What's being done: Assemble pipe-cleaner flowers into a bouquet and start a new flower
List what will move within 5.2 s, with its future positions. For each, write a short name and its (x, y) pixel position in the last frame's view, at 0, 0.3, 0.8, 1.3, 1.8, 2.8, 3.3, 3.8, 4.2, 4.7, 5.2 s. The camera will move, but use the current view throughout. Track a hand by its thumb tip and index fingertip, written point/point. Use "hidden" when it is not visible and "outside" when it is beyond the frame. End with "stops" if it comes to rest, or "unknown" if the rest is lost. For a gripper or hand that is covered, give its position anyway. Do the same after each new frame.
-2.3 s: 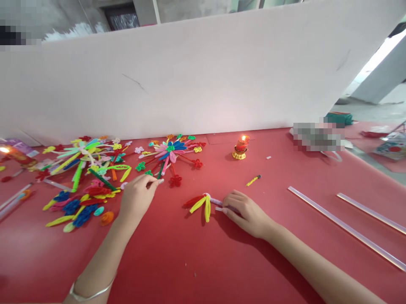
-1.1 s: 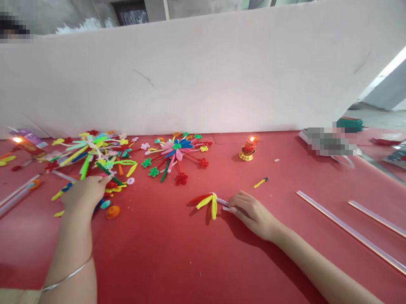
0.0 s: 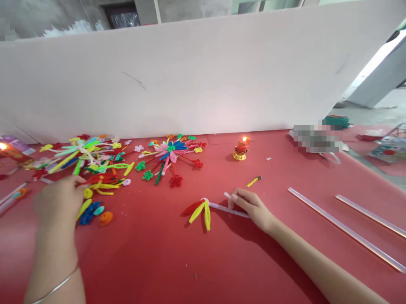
short clear glue stick: (228, 196) (245, 176) (231, 175) (255, 134) (250, 143) stops
red pipe-cleaner petal: hidden hidden (178, 181) (195, 187) stops
right hand: (232, 195)/(233, 207) (246, 178)/(246, 185) (235, 179)/(237, 180) (262, 135)/(261, 144) (257, 144)/(255, 148) (255, 146)/(254, 153) (254, 147)/(254, 154) (253, 147)/(252, 152) stops

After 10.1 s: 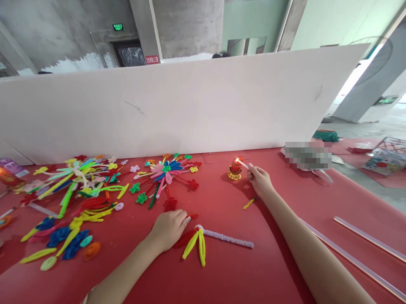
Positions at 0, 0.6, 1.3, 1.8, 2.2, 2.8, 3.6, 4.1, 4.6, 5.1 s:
short clear glue stick: (244, 165) (245, 165) (224, 191) (214, 223) (213, 227) (213, 229) (222, 221) (217, 217) (214, 219) (214, 221)
red pipe-cleaner petal: (192, 217) (192, 217) (190, 206) (202, 227) (203, 231) (205, 230) (212, 242) (192, 224) (196, 230) (191, 250)
pipe-cleaner flower with lavender stem: (201, 231) (201, 231) (201, 231) (201, 231) (201, 231) (201, 231) (201, 231) (204, 236) stops
left hand: (187, 217)/(183, 224) (187, 217)/(183, 225) (188, 209)/(185, 223) (200, 228)/(197, 245) (202, 231)/(201, 250) (204, 236)/(207, 250) (206, 243)/(207, 259) (184, 221)/(190, 220) (188, 229)/(193, 227) (192, 235)/(195, 234)
right hand: (250, 165)/(253, 175) (250, 164)/(250, 173) (232, 191)/(236, 193) (217, 223)/(221, 229) (215, 226)/(222, 235) (221, 237)/(221, 253) (226, 226)/(226, 236) (224, 217)/(222, 225) (220, 220)/(218, 226) (219, 221)/(218, 227)

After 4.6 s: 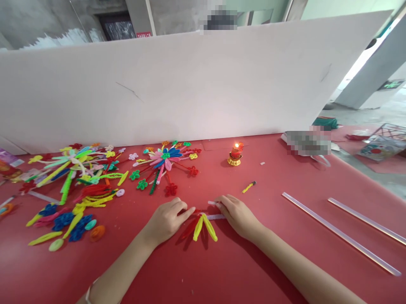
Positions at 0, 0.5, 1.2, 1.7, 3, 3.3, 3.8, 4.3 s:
red pipe-cleaner petal: (195, 213) (192, 230) (192, 238) stops
left hand: (188, 212)/(192, 210) (192, 217)/(194, 216) (194, 225)/(197, 224) (195, 226)/(194, 228) (195, 225)/(196, 228) (194, 226)/(197, 228) (194, 226)/(196, 228) (192, 225)/(198, 223)

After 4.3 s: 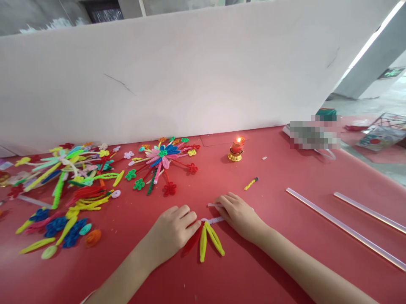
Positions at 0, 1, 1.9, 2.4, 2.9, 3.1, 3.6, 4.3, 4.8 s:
short clear glue stick: (213, 204) (215, 204) (227, 186) (251, 155) (249, 140) (248, 142) (244, 145) stops
yellow pipe-cleaner petal: (66, 231) hidden hidden (163, 197) (183, 199) (182, 198) (192, 208) (194, 210) (196, 211)
left hand: (193, 226)/(199, 224) (104, 191)/(110, 190) unknown
right hand: (217, 206)/(217, 210) (223, 205)/(221, 208) (233, 189)/(230, 194) (252, 159)/(249, 158) (256, 142)/(256, 145) (257, 142)/(256, 146) (251, 147)/(251, 148) stops

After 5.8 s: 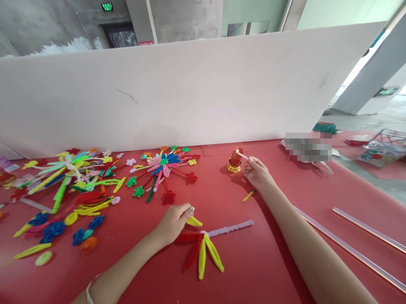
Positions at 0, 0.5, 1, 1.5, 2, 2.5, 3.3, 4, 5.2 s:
short clear glue stick: (243, 156) (243, 156) (243, 156) (243, 156) (243, 156) (243, 156) (244, 156) (221, 185) (209, 210)
yellow pipe-cleaner petal: (194, 221) (194, 221) (194, 221) (194, 213) (194, 208) (193, 207) (194, 208) (191, 209) (198, 214)
left hand: (194, 208)/(187, 221) (194, 208)/(186, 221) (194, 208)/(187, 221) (195, 209)/(198, 209) (192, 206)/(191, 216) (191, 205)/(189, 214) (192, 206)/(190, 216) (193, 205)/(192, 217) (199, 214)/(201, 225)
right hand: (249, 159)/(251, 159) (249, 159)/(251, 159) (249, 159)/(251, 159) (249, 158)/(251, 159) (249, 158)/(250, 160) (249, 158)/(250, 159) (250, 157)/(252, 161) (230, 186)/(228, 183) (213, 211)/(217, 218)

